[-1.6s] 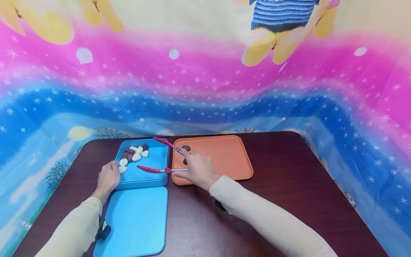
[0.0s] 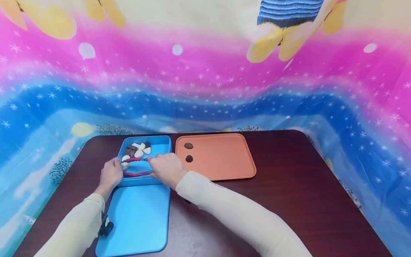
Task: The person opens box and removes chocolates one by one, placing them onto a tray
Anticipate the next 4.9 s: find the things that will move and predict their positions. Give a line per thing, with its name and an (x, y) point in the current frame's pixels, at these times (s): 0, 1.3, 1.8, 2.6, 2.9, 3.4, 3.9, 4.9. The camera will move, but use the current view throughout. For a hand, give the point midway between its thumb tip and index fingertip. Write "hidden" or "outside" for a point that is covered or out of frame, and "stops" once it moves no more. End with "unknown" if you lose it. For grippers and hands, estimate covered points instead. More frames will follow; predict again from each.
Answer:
red-tipped metal tongs: (141, 166) (141, 167) (145, 166) (150, 164) (155, 162) (165, 161) (177, 162) (199, 162)
white heart-shaped chocolate: (125, 166) (127, 166) (130, 164) (131, 160) (135, 156) (144, 154) (157, 154) (179, 150)
right hand: (151, 169) (150, 169) (155, 170) (162, 168) (168, 167) (178, 167) (190, 168) (211, 168)

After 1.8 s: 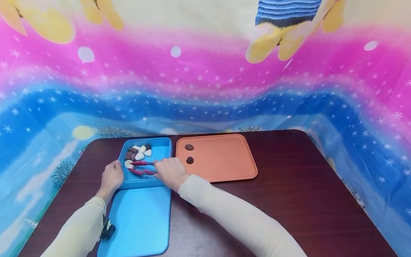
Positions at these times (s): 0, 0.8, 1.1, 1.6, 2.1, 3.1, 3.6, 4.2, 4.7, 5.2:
red-tipped metal tongs: (146, 168) (150, 166) (155, 164) (165, 163) (177, 164) (199, 164) (217, 159) (221, 156) (224, 154) (223, 153)
white heart-shaped chocolate: (130, 166) (131, 163) (135, 158) (144, 156) (157, 156) (179, 152) (198, 148) (205, 148) stops
right hand: (156, 172) (162, 170) (168, 169) (178, 169) (191, 170) (212, 169) (227, 164) (230, 164) (234, 161) (234, 160)

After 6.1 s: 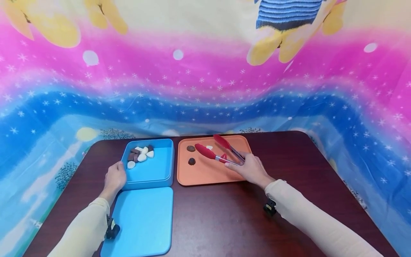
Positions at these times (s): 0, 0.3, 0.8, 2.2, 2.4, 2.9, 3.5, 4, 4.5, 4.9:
red-tipped metal tongs: (221, 152) (217, 153) (210, 155) (183, 158) (179, 158) (172, 158) (164, 160) (164, 157) stops
right hand: (232, 162) (229, 161) (223, 162) (194, 165) (191, 164) (181, 162) (174, 164) stops

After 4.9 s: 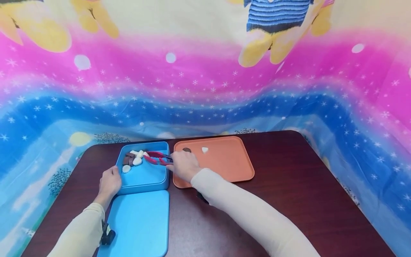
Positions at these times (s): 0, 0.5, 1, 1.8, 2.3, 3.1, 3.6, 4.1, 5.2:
red-tipped metal tongs: (161, 158) (164, 161) (172, 161) (193, 164) (208, 170) (225, 171) (223, 173) (224, 170) (220, 164)
white heart-shaped chocolate: (146, 154) (146, 154) (153, 152) (171, 152) (186, 158) (203, 161) stops
right hand: (171, 166) (175, 167) (183, 166) (205, 170) (219, 175) (237, 178) (234, 181) (235, 178) (233, 171)

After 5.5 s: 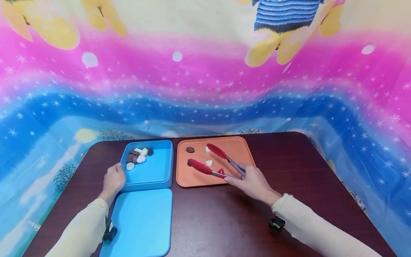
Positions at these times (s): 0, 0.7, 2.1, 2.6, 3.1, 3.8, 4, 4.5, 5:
red-tipped metal tongs: (218, 165) (204, 167) (169, 156) (164, 155) (161, 155) stops
right hand: (231, 172) (215, 173) (181, 164) (177, 165) (173, 167) (165, 167) stops

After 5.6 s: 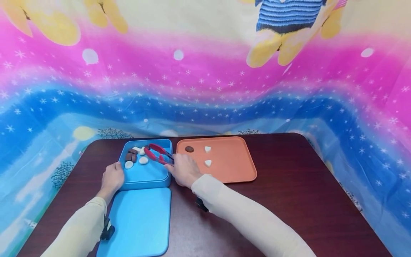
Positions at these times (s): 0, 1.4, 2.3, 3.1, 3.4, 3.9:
red-tipped metal tongs: (160, 155) (186, 160) (214, 164) (232, 163) (235, 163) (237, 162)
round dark chocolate: (148, 147) (167, 149) (194, 151) (214, 152) (217, 152) (220, 153)
right hand: (170, 166) (198, 168) (226, 171) (245, 172) (247, 171) (249, 168)

